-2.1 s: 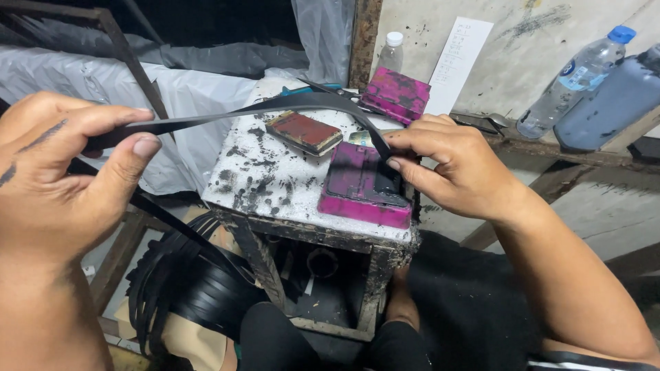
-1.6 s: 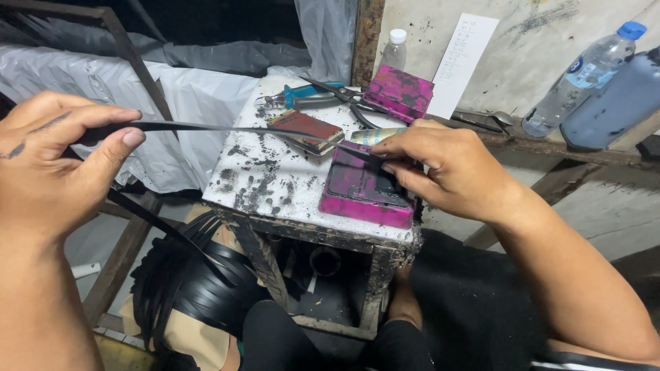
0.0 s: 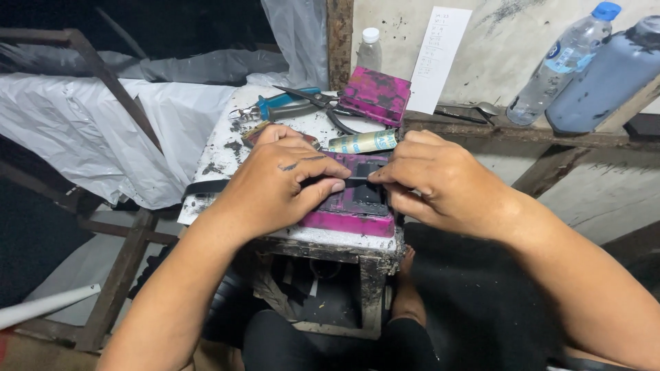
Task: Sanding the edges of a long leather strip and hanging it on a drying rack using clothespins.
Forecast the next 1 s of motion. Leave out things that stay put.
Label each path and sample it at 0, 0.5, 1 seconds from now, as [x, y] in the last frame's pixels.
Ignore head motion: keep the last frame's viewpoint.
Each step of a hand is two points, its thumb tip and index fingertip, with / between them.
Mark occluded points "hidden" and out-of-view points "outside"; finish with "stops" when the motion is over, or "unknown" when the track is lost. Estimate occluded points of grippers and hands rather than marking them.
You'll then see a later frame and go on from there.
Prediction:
right hand: [382, 190]/[371, 180] [415, 189]/[413, 184] [465, 196]/[471, 195]

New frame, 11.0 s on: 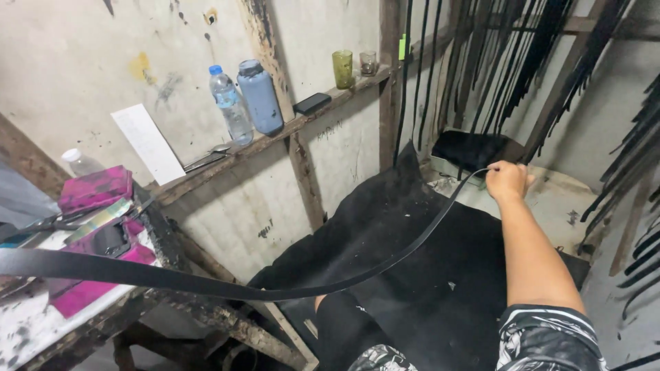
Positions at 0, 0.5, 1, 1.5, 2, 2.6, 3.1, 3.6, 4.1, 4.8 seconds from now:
long black leather strip: [278, 295] [272, 234] [328, 124] outside outside outside outside outside outside outside
right hand: [494, 168]/[485, 170] [456, 205]/[453, 204] [441, 195]/[434, 202] [444, 3]/[442, 1] outside outside outside outside outside outside

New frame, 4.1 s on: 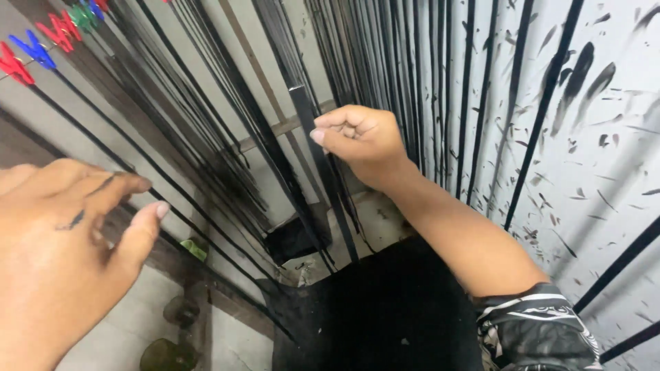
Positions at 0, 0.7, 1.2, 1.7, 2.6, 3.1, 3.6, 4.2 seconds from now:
long black leather strip: [335, 196] [447, 145] [478, 118] [487, 95] [498, 82] [497, 76] [497, 59] [499, 48]
left hand: [162, 202]/[144, 193] outside outside outside outside outside unknown
right hand: [316, 133]/[313, 129] [442, 51]/[442, 45] [487, 35]/[489, 27] [502, 6]/outside outside outside outside outside

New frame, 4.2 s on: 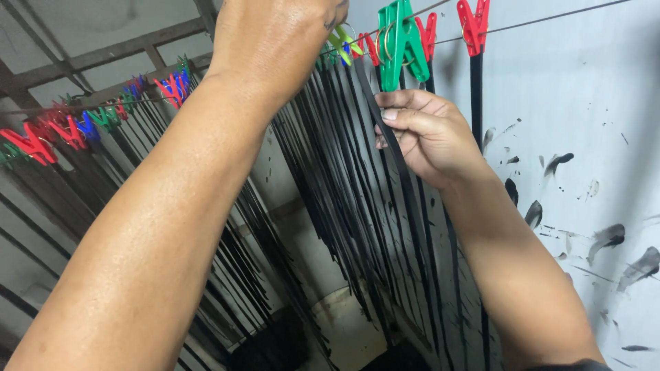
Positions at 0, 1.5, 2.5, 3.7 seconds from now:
long black leather strip: [410, 206] [423, 211] [414, 205] [391, 213]
left hand: [301, 17]/[316, 38] [352, 9]/[339, 19] [362, 10]/[345, 22] [322, 16]/[329, 2]
right hand: [390, 115]/[382, 98] [385, 112]/[382, 94] [381, 109]/[375, 91] [401, 147]/[367, 159]

